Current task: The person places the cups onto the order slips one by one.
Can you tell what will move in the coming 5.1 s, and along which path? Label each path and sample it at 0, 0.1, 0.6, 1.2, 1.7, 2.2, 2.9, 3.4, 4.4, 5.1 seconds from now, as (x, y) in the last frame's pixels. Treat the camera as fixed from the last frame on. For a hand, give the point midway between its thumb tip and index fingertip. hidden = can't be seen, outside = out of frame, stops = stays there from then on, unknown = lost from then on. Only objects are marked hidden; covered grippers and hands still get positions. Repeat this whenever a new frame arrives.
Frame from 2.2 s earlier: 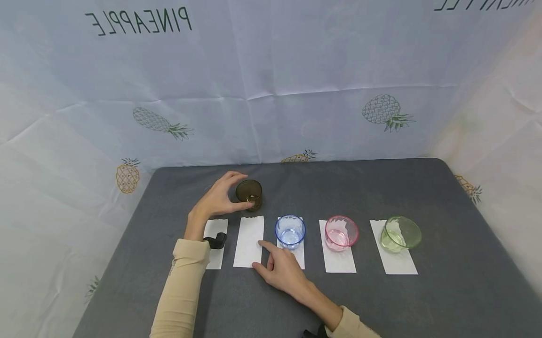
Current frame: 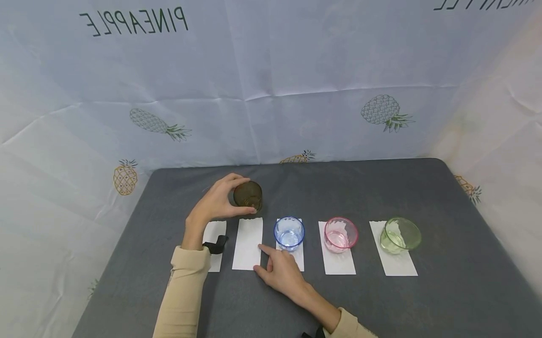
amber glass cup: (248, 197) (248, 198) (247, 202) (245, 215) (243, 224) (242, 229) stops
left hand: (251, 197) (251, 197) (250, 203) (248, 218) (245, 225) (246, 231) (246, 234) (247, 234) (248, 234) (227, 211)
right hand: (254, 260) (255, 260) (254, 260) (254, 260) (254, 260) (254, 260) (254, 260) (254, 261) (254, 262) (232, 268)

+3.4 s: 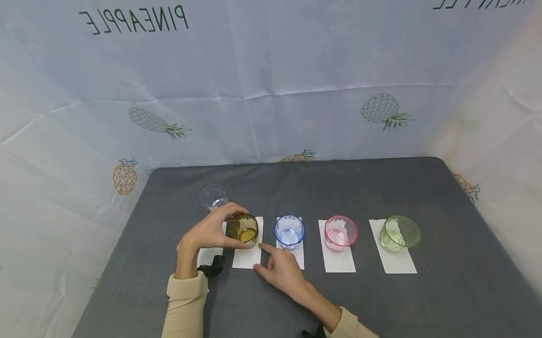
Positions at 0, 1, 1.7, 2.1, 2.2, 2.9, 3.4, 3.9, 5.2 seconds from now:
left hand: (248, 232) (248, 232) (227, 209) (215, 194) (214, 193) (214, 195) (213, 196) stops
right hand: (254, 259) (254, 261) (232, 266) (220, 265) (217, 265) stops

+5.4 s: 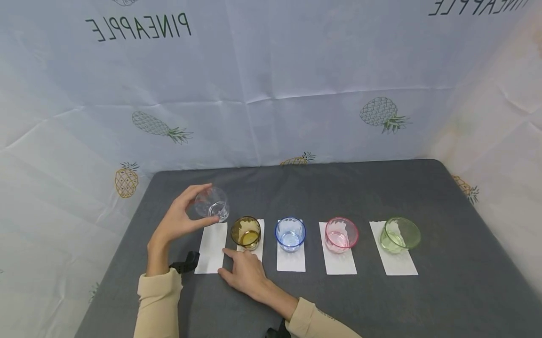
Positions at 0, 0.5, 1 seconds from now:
clear glass cup: (212, 204) (210, 214) (203, 224)
left hand: (211, 203) (210, 215) (203, 224)

